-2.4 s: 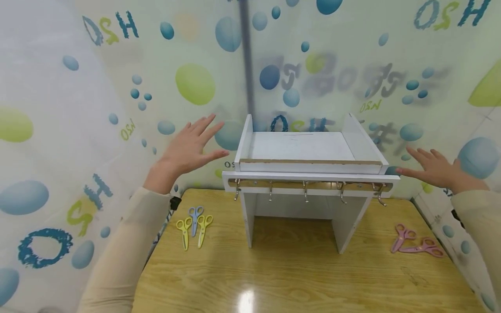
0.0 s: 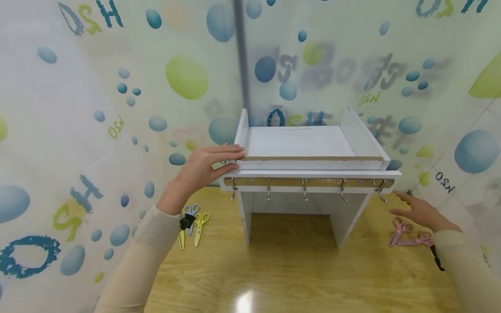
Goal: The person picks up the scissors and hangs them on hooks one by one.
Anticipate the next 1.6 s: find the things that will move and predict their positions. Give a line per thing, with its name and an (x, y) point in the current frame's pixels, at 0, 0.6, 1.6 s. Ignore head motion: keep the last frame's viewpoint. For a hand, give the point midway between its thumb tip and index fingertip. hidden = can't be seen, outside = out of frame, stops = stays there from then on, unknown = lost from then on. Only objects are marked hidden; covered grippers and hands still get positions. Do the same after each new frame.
right hand: (389, 203) (396, 218) (394, 240)

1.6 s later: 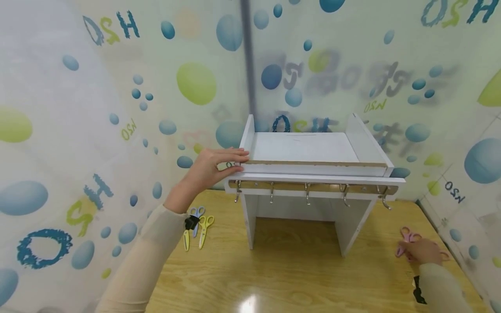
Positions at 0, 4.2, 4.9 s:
pink scissors: (406, 239) (440, 197) (415, 212)
right hand: (401, 250) (439, 218) (418, 234)

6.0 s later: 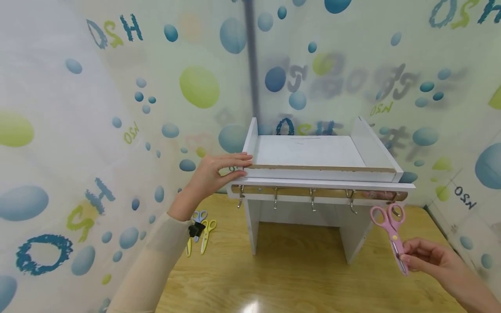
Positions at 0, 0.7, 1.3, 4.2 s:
pink scissors: (393, 233) (387, 234) (384, 226) (383, 223)
right hand: (396, 254) (387, 252) (379, 243) (420, 270)

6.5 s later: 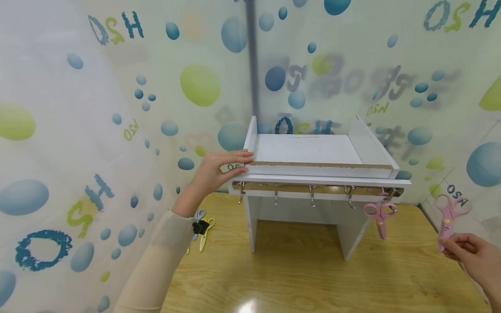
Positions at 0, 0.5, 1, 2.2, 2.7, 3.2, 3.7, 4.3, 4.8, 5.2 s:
pink scissors: (449, 219) (462, 207) (391, 222) (346, 216) stops
left hand: (246, 165) (246, 165) (245, 165) (245, 165) (246, 165) (246, 165) (244, 164) (210, 170) (195, 196) (182, 220)
right hand: (439, 238) (447, 232) (389, 251) (379, 236) (418, 173) (388, 173) (388, 173) (390, 174) (389, 174) (386, 173)

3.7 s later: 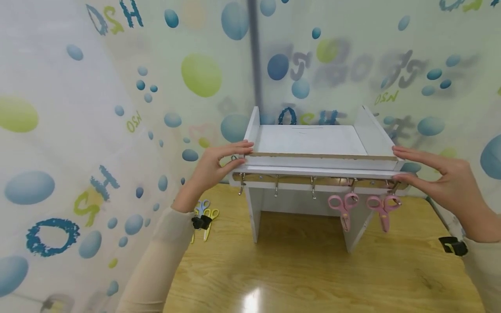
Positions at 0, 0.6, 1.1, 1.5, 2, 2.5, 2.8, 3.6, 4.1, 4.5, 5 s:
yellow scissors: (193, 236) (193, 236) (193, 236) (193, 236) (193, 236) (191, 226) (194, 224) (186, 218) (195, 188) (204, 176) (247, 191)
left hand: (244, 156) (210, 161) (197, 187) (186, 210) (185, 234) (186, 238) (187, 241) (183, 232) (195, 206) (206, 198) (246, 215)

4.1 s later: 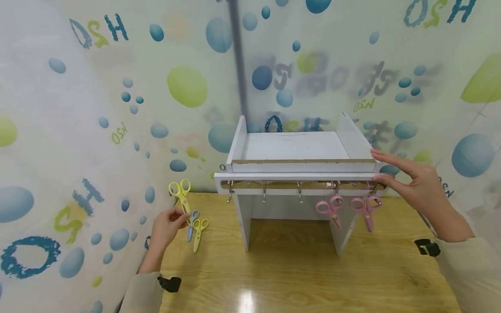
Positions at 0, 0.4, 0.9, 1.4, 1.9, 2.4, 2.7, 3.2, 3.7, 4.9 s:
yellow scissors: (182, 197) (191, 184) (233, 196) (286, 217) (291, 216) (296, 210) stops
left hand: (184, 216) (195, 207) (235, 222) (281, 241) (289, 236) (271, 234) (243, 232) (203, 226) (179, 233) (181, 236)

